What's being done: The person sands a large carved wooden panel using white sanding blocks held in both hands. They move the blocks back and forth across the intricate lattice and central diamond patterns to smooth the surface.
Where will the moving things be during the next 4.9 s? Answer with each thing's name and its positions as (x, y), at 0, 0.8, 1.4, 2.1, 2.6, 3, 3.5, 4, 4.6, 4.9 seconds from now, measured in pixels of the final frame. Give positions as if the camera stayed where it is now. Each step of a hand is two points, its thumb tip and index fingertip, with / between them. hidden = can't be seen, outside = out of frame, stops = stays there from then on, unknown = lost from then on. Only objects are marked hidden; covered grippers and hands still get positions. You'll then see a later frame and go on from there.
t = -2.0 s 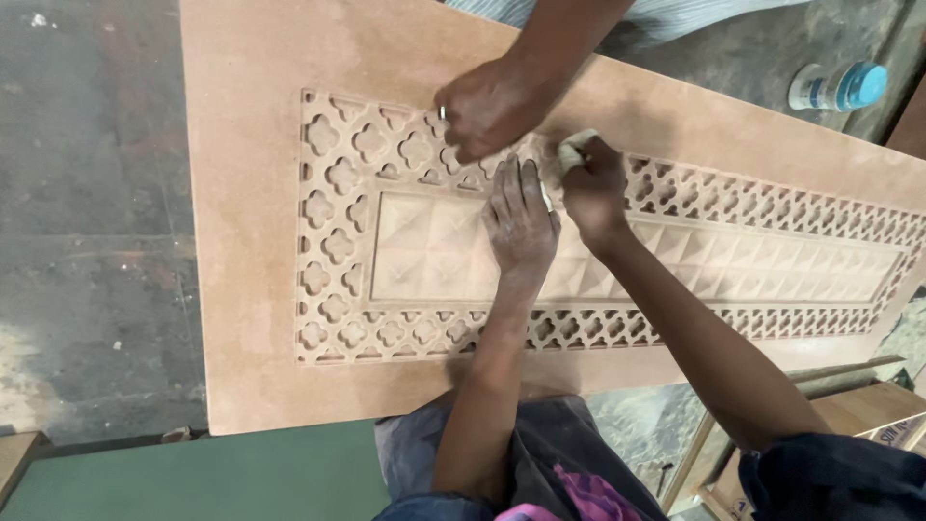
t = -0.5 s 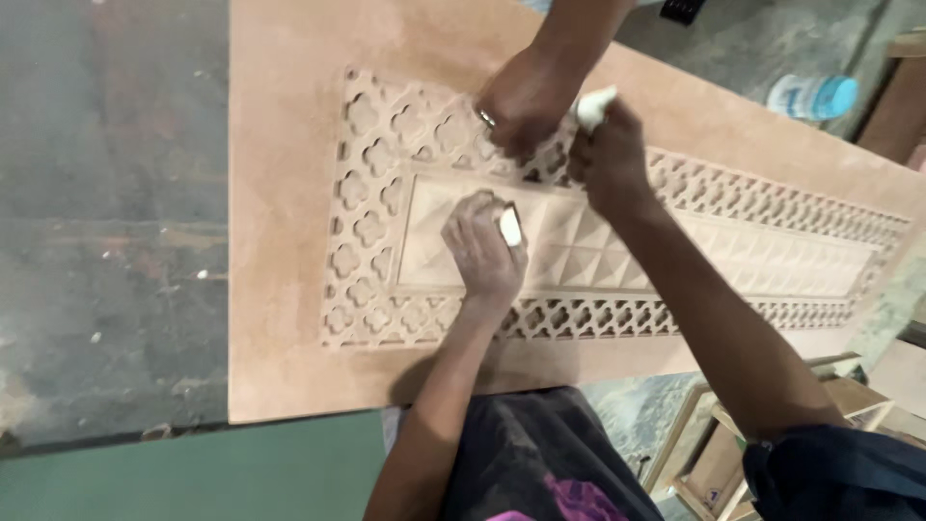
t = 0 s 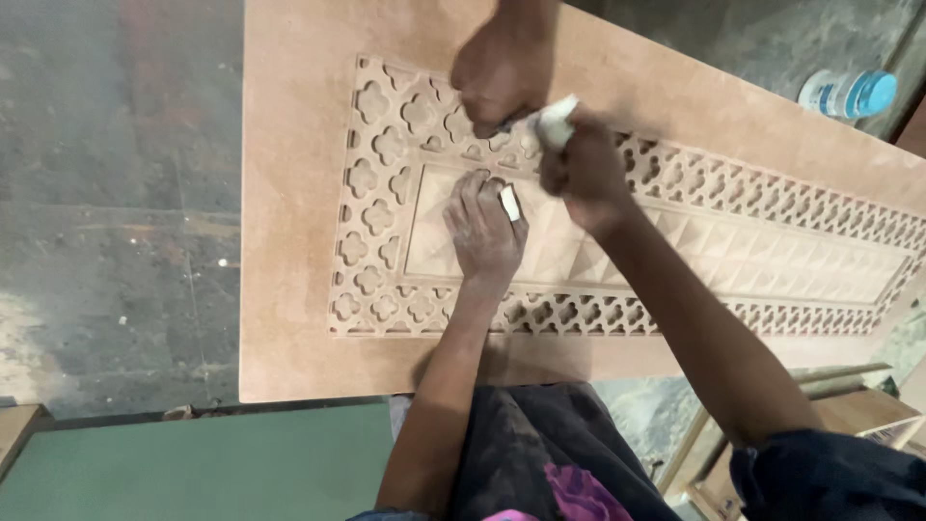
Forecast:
small folded dark gray sandpaper: (532, 124) hidden hidden hidden (556, 115) (556, 119) (556, 120) (531, 202) (533, 261) (593, 252)
left hand: (512, 194)/(493, 177) (505, 193)/(493, 180) (517, 185)/(501, 177) (524, 193)/(497, 175) (517, 192)/(497, 174) (522, 200)/(499, 178) (517, 196)/(499, 178) (511, 198)/(499, 174) (521, 279)/(533, 254) (569, 275)/(567, 243)
right hand: (560, 126)/(550, 132) (594, 142)/(605, 129) (575, 168)/(564, 136) (569, 103)/(572, 111) (571, 129)/(561, 107) (564, 124)/(559, 110) (571, 128)/(558, 111) (550, 174)/(541, 176) (541, 264)/(525, 264) (592, 260)/(588, 257)

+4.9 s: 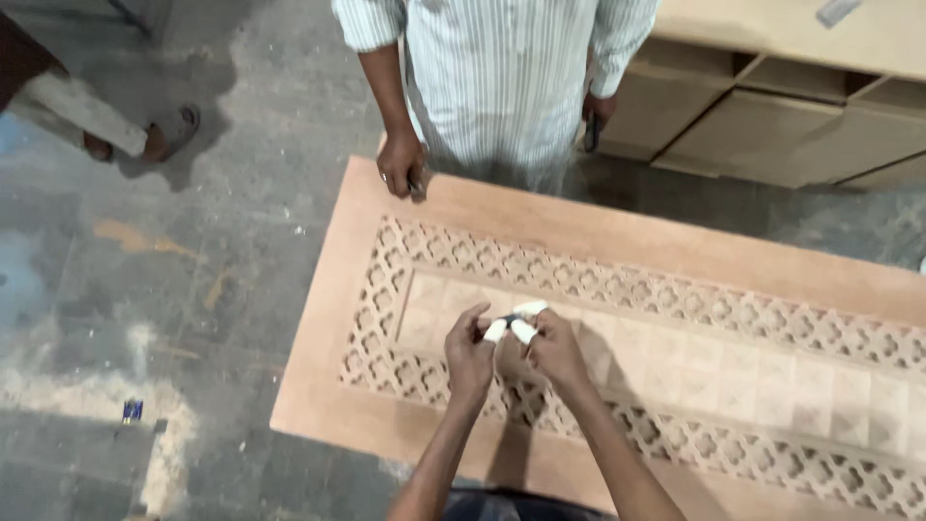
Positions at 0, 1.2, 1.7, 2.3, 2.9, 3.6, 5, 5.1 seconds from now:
small folded dark gray sandpaper: (515, 318) (555, 329) (556, 327) (557, 345) (577, 343) (564, 353) (381, 369) (357, 370)
left hand: (496, 334)/(491, 308) (540, 337)/(547, 330) (547, 334)/(555, 324) (553, 361)/(562, 351) (575, 352)/(581, 349) (573, 360)/(570, 340) (373, 374)/(372, 329) (349, 387)/(346, 341)
right hand: (518, 326)/(515, 324) (577, 342)/(571, 329) (571, 339)/(564, 325) (573, 356)/(567, 348) (585, 353)/(590, 343) (587, 355)/(592, 337) (386, 370)/(386, 358) (367, 378)/(363, 365)

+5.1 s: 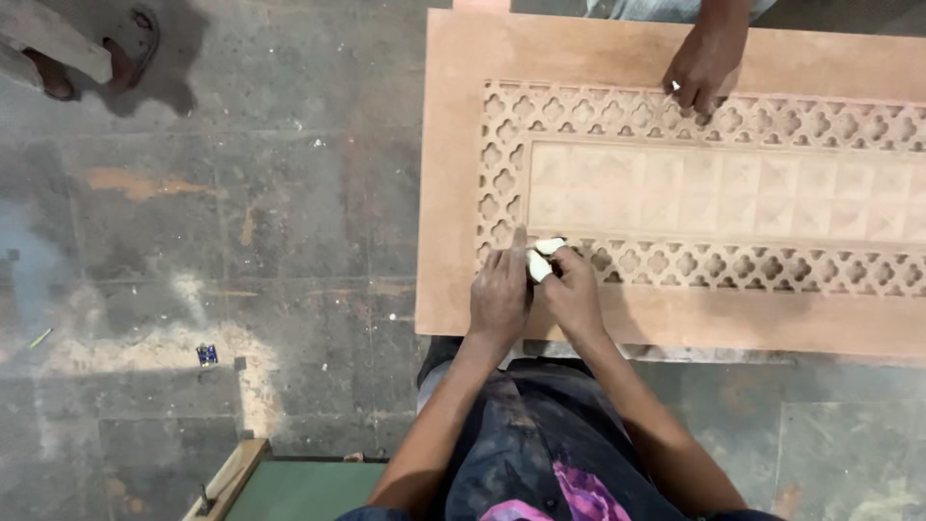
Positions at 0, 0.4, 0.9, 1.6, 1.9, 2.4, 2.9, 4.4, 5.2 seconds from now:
small folded dark gray sandpaper: (530, 260) (532, 226) (509, 171) (500, 73) (514, 95) (512, 95) (516, 90) (561, 120) (553, 120)
left hand: (525, 279)/(521, 229) (509, 257)/(519, 213) (495, 179)/(506, 158) (466, 50)/(453, 28) (468, 51)/(455, 36) (466, 52)/(451, 41) (461, 50)/(450, 43) (461, 48)/(451, 46) (466, 53)/(458, 44)
right hand: (538, 267)/(529, 255) (542, 248)/(536, 235) (517, 185)/(514, 177) (497, 82)/(500, 71) (505, 96)/(508, 100) (522, 104)/(506, 90) (515, 92)/(515, 95) (556, 128)/(556, 132) (560, 126)/(557, 119)

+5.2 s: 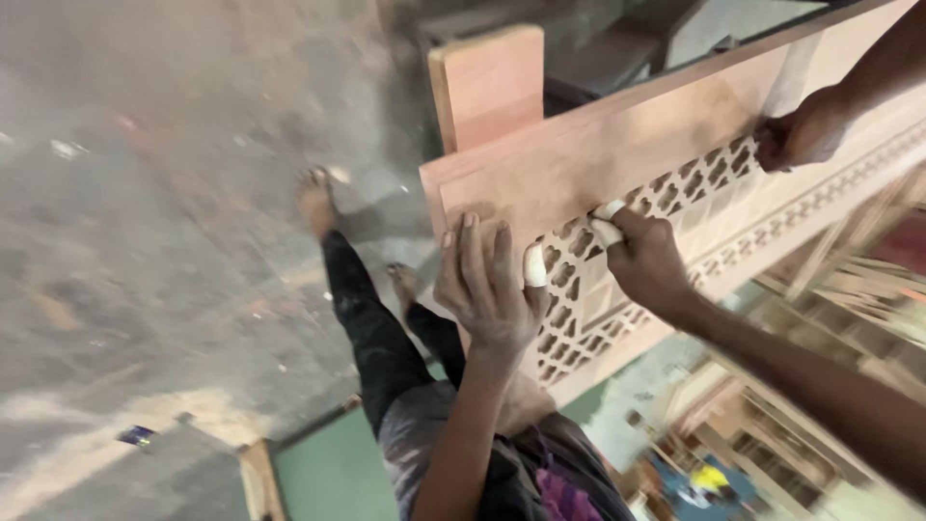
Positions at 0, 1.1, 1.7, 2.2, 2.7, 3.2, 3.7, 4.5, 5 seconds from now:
small folded dark gray sandpaper: (595, 217) hidden hidden hidden hidden hidden hidden (637, 347) (593, 380)
left hand: (536, 259)/(504, 229) (544, 253)/(547, 209) (544, 247)/(554, 204) (543, 245)/(551, 205) (548, 243)/(554, 199) (562, 236)/(556, 199) (551, 225)/(547, 190) (585, 309)/(571, 298) (576, 380)/(578, 380)
right hand: (611, 233)/(600, 216) (636, 203)/(630, 199) (648, 201)/(627, 191) (633, 194)/(621, 184) (630, 232)/(623, 225) (649, 168)/(646, 167) (642, 156)/(646, 151) (630, 360)/(635, 340) (601, 388)/(603, 380)

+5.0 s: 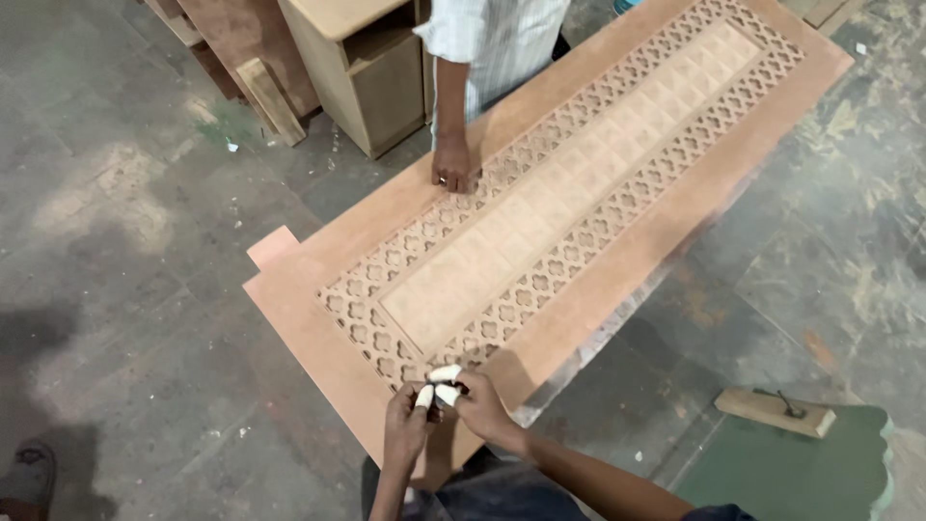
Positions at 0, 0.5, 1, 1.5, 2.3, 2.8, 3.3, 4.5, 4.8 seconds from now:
small folded dark gray sandpaper: (438, 386) (470, 426) (492, 489) hidden hidden (543, 279) (592, 228) (628, 193) hidden
left hand: (426, 392)/(433, 395) (454, 428)/(461, 425) (482, 479)/(488, 482) (511, 408)/(485, 383) (518, 398)/(483, 377) (518, 394)/(483, 374) (559, 316)/(527, 290) (586, 254)/(560, 232) (586, 254)/(562, 232)
right hand: (447, 390)/(434, 377) (484, 426)/(476, 409) (506, 474)/(499, 453) (560, 348)/(561, 345) (548, 276)/(541, 260) (541, 288)/(527, 276) (568, 258)/(564, 252) (611, 220)/(597, 208) (598, 236)/(587, 231)

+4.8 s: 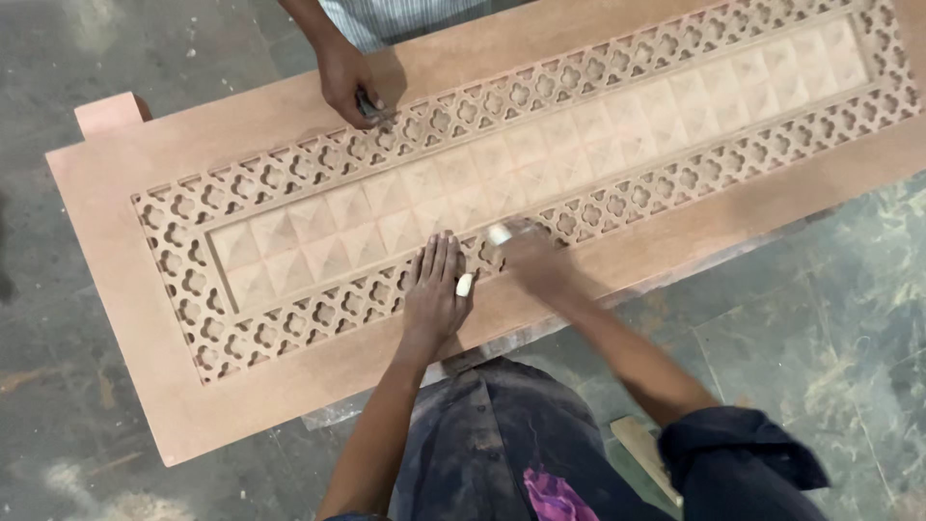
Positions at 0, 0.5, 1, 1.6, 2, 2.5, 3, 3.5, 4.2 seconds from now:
small folded dark gray sandpaper: hidden hidden hidden (650, 181) (660, 198) (684, 155) (635, 28) (624, 38) outside
left hand: (467, 275)/(450, 237) (472, 278)/(449, 242) (546, 239)/(527, 201) (612, 223)/(586, 192) (650, 208)/(644, 208) (674, 168)/(674, 160) (645, 116)/(613, 106) stops
right hand: (511, 250)/(502, 240) (512, 223)/(514, 217) (589, 221)/(586, 206) (659, 193)/(652, 184) (662, 204)/(654, 189) (684, 162)/(675, 157) (634, 40)/(637, 32) (638, 38)/(628, 36) outside/(674, 10)

